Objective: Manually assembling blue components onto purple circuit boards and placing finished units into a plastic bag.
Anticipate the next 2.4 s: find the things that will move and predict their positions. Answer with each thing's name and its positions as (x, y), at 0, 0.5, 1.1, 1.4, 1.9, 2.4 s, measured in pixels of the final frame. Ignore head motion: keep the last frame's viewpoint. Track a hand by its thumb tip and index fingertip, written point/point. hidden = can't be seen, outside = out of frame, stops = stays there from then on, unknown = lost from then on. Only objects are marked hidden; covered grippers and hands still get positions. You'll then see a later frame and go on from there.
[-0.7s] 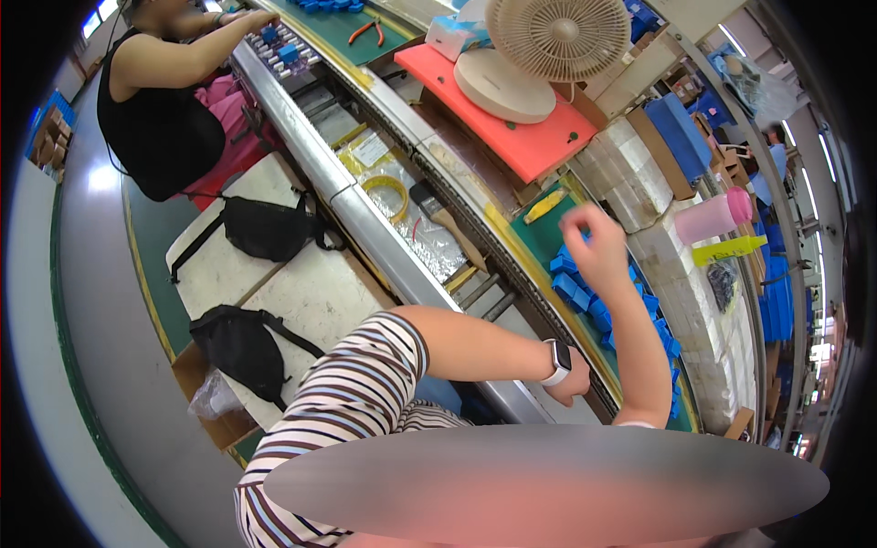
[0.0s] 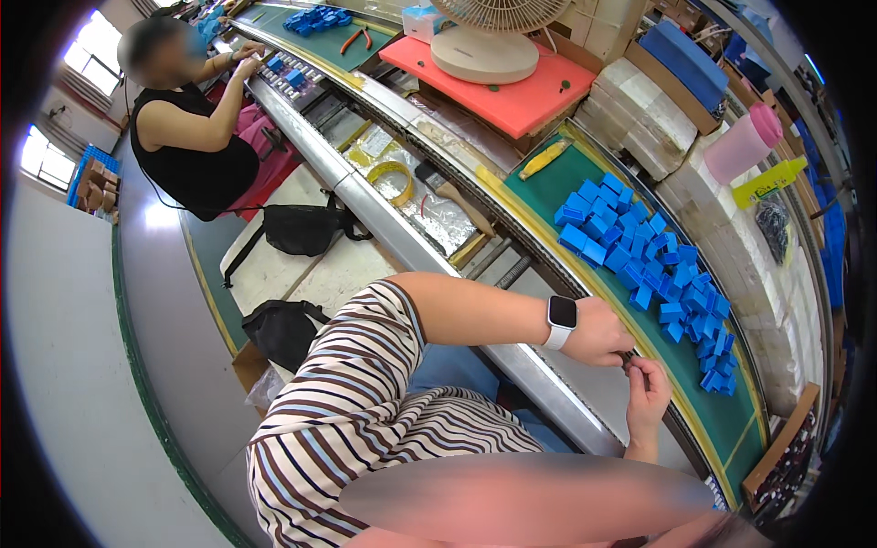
purple circuit board: (290, 75) (290, 75) (290, 75) (386, 145) (390, 142) (391, 140)
left hand: (613, 365)/(612, 349) (620, 372)/(624, 359) (517, 254)/(516, 249) (414, 186)/(411, 184) (415, 188)/(411, 189) (327, 99)/(325, 93)
right hand: (632, 368)/(632, 363) (628, 365)/(638, 352) (631, 356)/(631, 343) (616, 356)/(615, 344) (612, 355)/(611, 343) (682, 343)/(698, 329)

